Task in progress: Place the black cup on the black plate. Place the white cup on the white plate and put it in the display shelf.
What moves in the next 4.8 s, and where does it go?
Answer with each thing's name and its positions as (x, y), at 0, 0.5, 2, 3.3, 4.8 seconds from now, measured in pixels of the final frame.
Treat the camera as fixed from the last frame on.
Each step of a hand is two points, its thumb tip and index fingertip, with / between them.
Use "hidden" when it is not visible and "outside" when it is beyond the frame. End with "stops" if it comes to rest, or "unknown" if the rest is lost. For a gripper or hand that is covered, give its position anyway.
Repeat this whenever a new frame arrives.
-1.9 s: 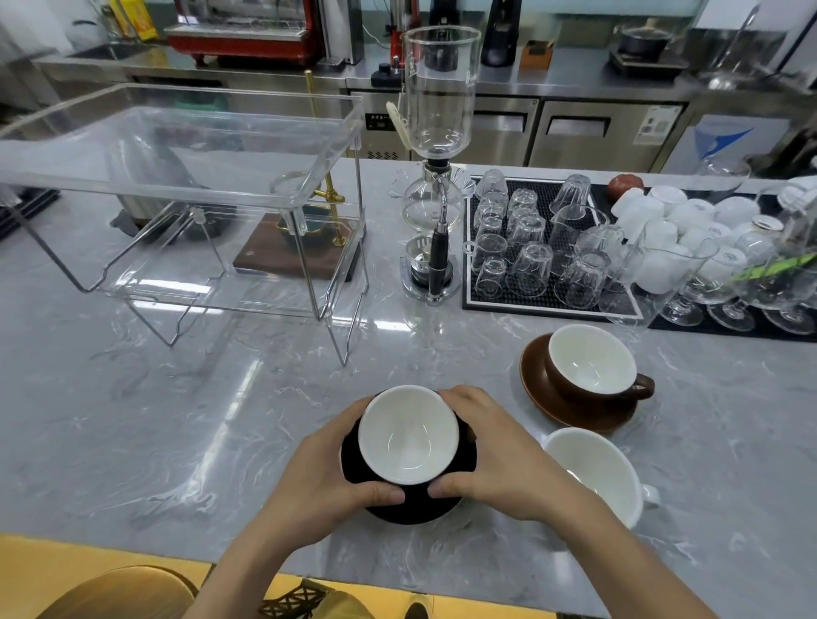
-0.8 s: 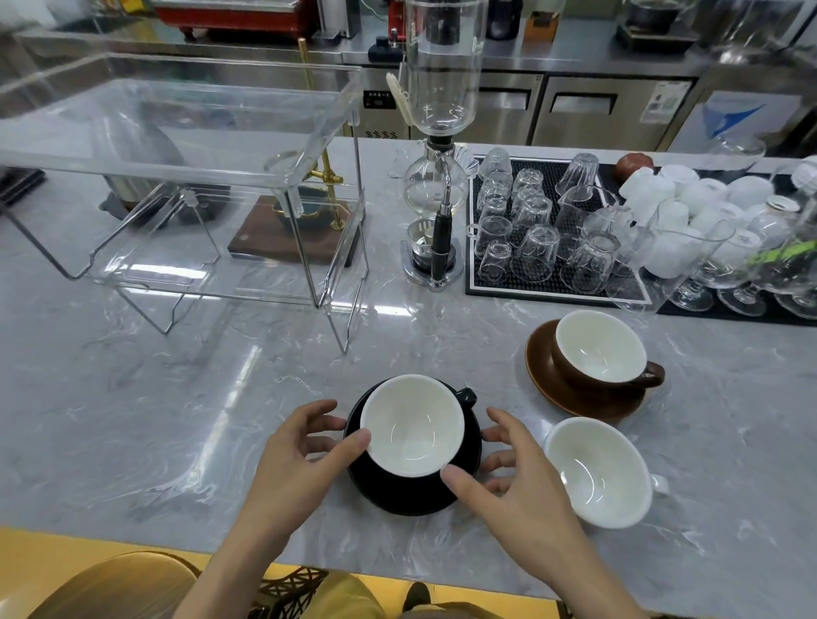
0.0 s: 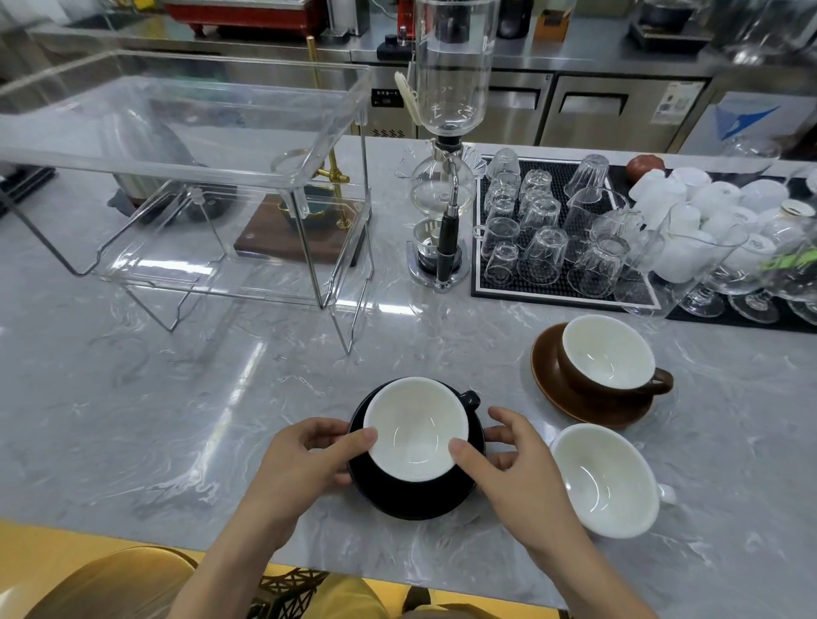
black cup with white interior: (416, 431) (417, 431) (448, 312) (454, 315) (456, 315)
black saucer: (416, 484) (415, 484) (446, 354) (452, 348) (453, 345)
left hand: (371, 440)/(357, 430) (376, 438)/(360, 438) (406, 316)/(401, 324) (424, 315)/(422, 324) (445, 359)/(469, 383)
right hand: (455, 435)/(488, 396) (454, 433)/(487, 395) (477, 315)/(501, 300) (479, 317)/(492, 305) (689, 366)/(645, 369)

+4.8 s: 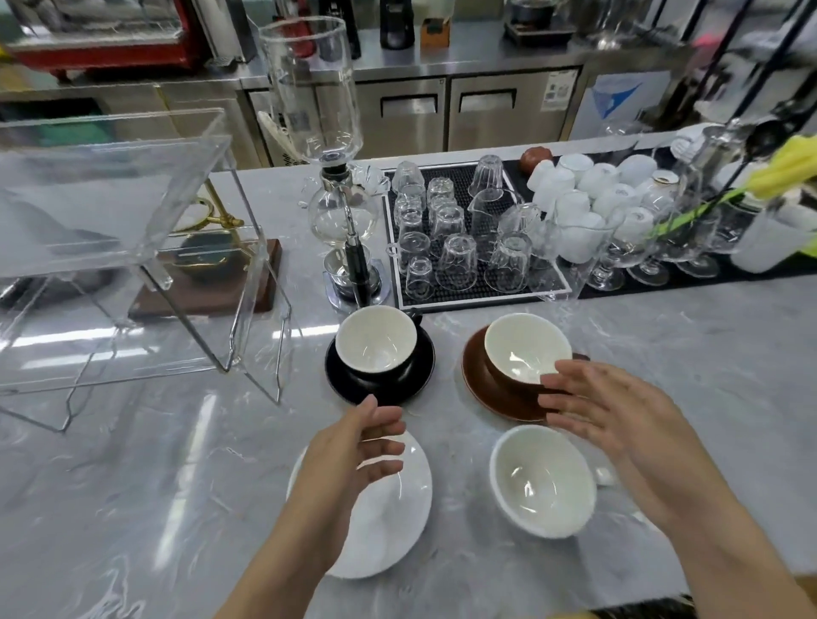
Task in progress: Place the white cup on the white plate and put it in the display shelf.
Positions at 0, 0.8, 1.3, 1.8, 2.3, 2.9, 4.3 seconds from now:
white cup: (543, 480) (539, 483) (541, 481) (493, 464) (386, 459) (356, 469) (360, 476)
left hand: (369, 400)/(400, 417) (452, 435)/(486, 462) (468, 442)/(496, 455) (410, 435)/(448, 445) (287, 451)/(331, 454) (269, 463)/(307, 469) (297, 484)/(298, 477)
right hand: (588, 362)/(558, 366) (617, 459)/(597, 456) (598, 473)/(590, 493) (554, 450)/(546, 470) (441, 432)/(442, 458) (407, 443)/(411, 469) (406, 448)/(415, 445)

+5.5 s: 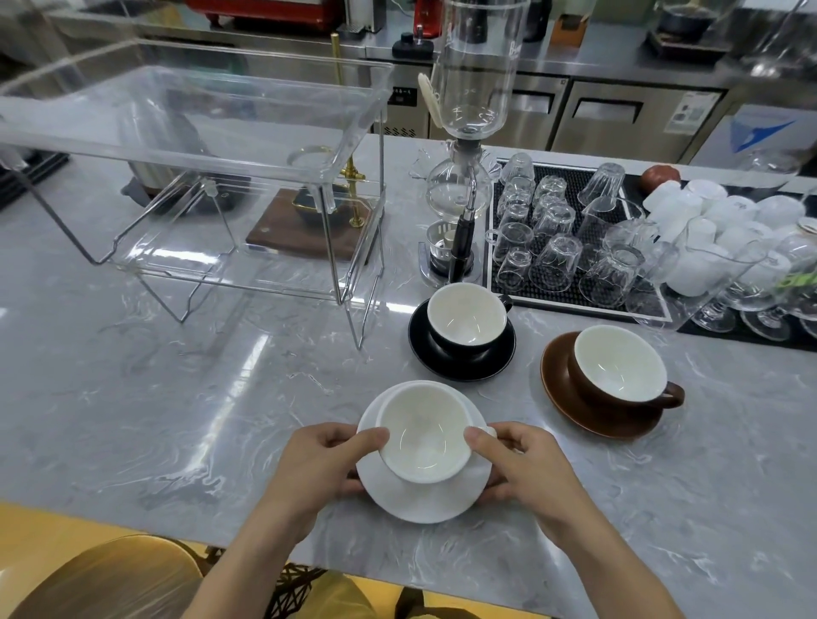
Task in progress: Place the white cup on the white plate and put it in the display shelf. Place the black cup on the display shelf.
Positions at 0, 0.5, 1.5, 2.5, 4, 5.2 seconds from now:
white cup: (424, 433) (381, 436) (154, 321) (228, 181) (241, 183) (241, 183)
white saucer: (424, 485) (369, 501) (84, 385) (213, 223) (251, 228) (251, 228)
left hand: (383, 434)/(380, 441) (331, 443)/(329, 439) (68, 327)/(91, 314) (174, 160)/(193, 174) (169, 198)/(160, 173) (347, 431)/(349, 377)
right hand: (466, 431)/(468, 433) (425, 433)/(430, 428) (205, 318)/(224, 323) (267, 180)/(267, 196) (213, 183)/(257, 167) (361, 438)/(406, 382)

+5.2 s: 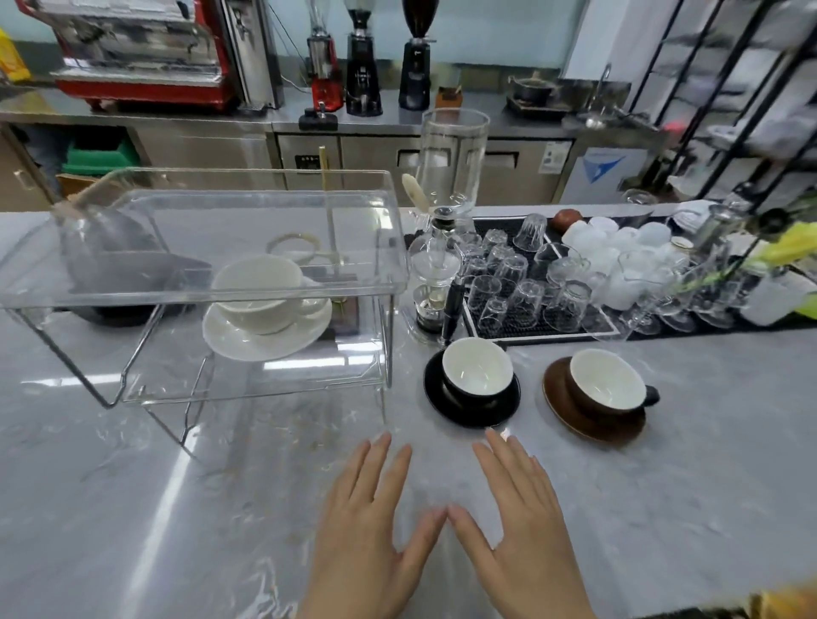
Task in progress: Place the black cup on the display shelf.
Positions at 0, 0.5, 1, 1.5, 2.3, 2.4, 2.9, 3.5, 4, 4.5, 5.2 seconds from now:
black cup with white interior: (477, 371) (477, 371) (477, 371) (477, 371) (478, 369) (477, 370) (477, 372) (478, 376) (505, 376) (541, 366) (607, 261)
black saucer: (472, 400) (472, 400) (472, 400) (472, 400) (477, 404) (477, 406) (476, 408) (479, 413) (503, 418) (528, 416) (521, 247)
left hand: (440, 507)/(409, 453) (498, 461)/(450, 409) (489, 422)/(442, 374) (473, 387)/(423, 361) (451, 361)/(439, 384) (453, 364)/(439, 386) (454, 368)/(432, 396) (454, 375)/(433, 399) (479, 372)/(447, 405) (502, 367)/(472, 392) (567, 271)/(494, 288)
right hand: (451, 509)/(469, 444) (507, 460)/(522, 395) (508, 421)/(527, 372) (505, 389)/(518, 366) (504, 362)/(506, 372) (503, 362)/(505, 373) (500, 363)/(504, 373) (503, 366)/(506, 380) (535, 367)/(536, 378) (578, 357)/(578, 359) (679, 257)/(643, 232)

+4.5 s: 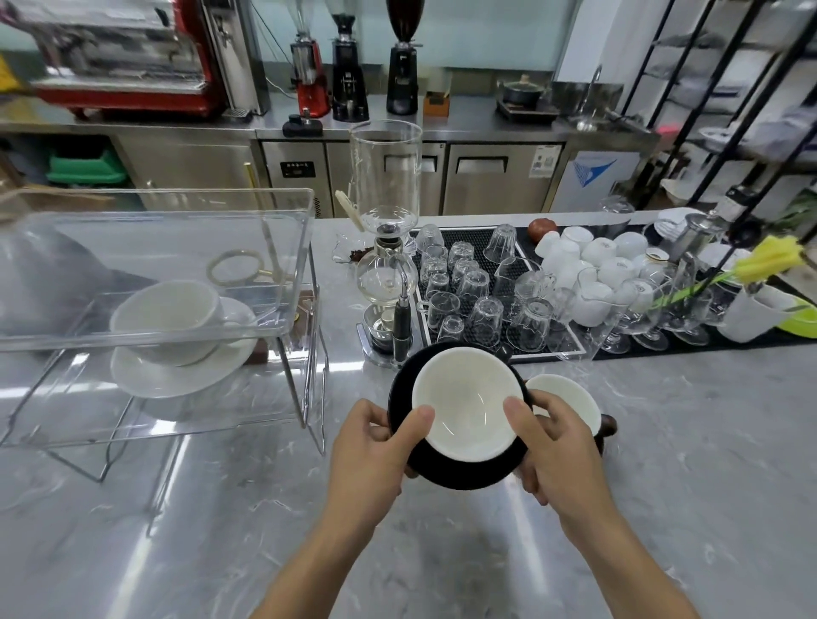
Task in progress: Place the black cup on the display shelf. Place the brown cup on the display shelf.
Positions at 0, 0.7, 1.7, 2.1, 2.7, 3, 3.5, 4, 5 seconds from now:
black cup with white interior: (467, 405) (489, 306) outside outside outside (10, 185) (7, 185) outside outside
black saucer: (453, 459) (393, 288) outside outside (22, 229) (33, 236) (29, 234) (15, 235) outside
left hand: (424, 405)/(395, 432) (427, 325)/(374, 334) outside outside outside outside outside outside (298, 172)/(265, 87)
right hand: (507, 395)/(509, 396) (565, 306)/(547, 267) outside/(85, 33) outside/(69, 115) (65, 155)/(136, 212) (61, 161)/(136, 215) (52, 155)/(133, 215) (50, 148)/(141, 221) (313, 179)/(338, 72)

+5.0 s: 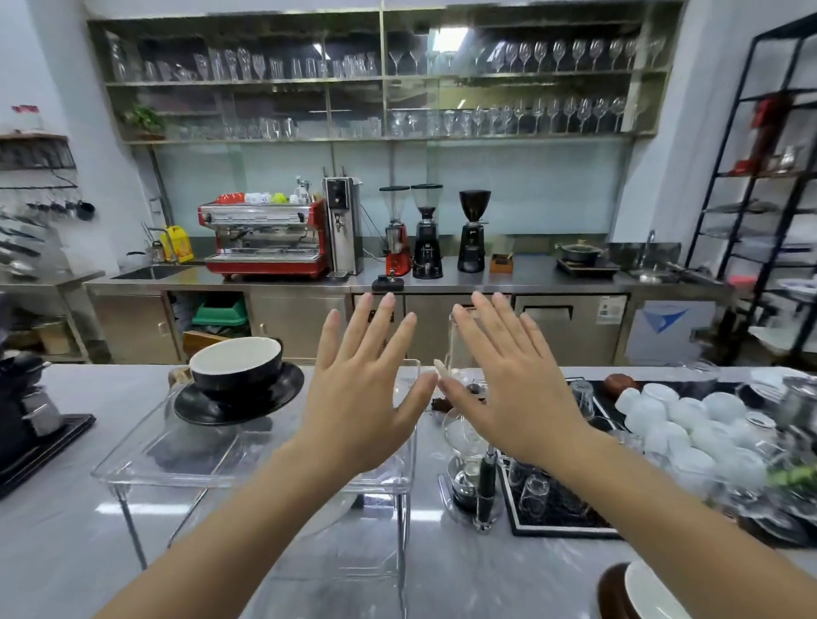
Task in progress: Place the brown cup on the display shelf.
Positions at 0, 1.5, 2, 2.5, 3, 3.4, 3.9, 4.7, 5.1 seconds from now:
brown cup with white interior: (654, 595) (654, 595) (654, 595) (654, 595) (666, 617) (667, 618) (667, 618) (656, 567) (616, 515)
brown saucer: (614, 595) (614, 595) (614, 595) (614, 595) outside outside outside outside (616, 587)
left hand: (432, 369)/(411, 311) (729, 605)/(650, 510) outside/(638, 549) (645, 594)/(592, 555) (641, 599)/(617, 617) (641, 604)/(608, 618) (648, 605)/(610, 617) (643, 577)/(587, 573) (604, 534)/(552, 526)
right hand: (441, 373)/(459, 303) (734, 604)/(751, 523) outside/(751, 566) outside/(768, 601) outside outside outside (720, 587)/(716, 592) (677, 527)/(672, 526)

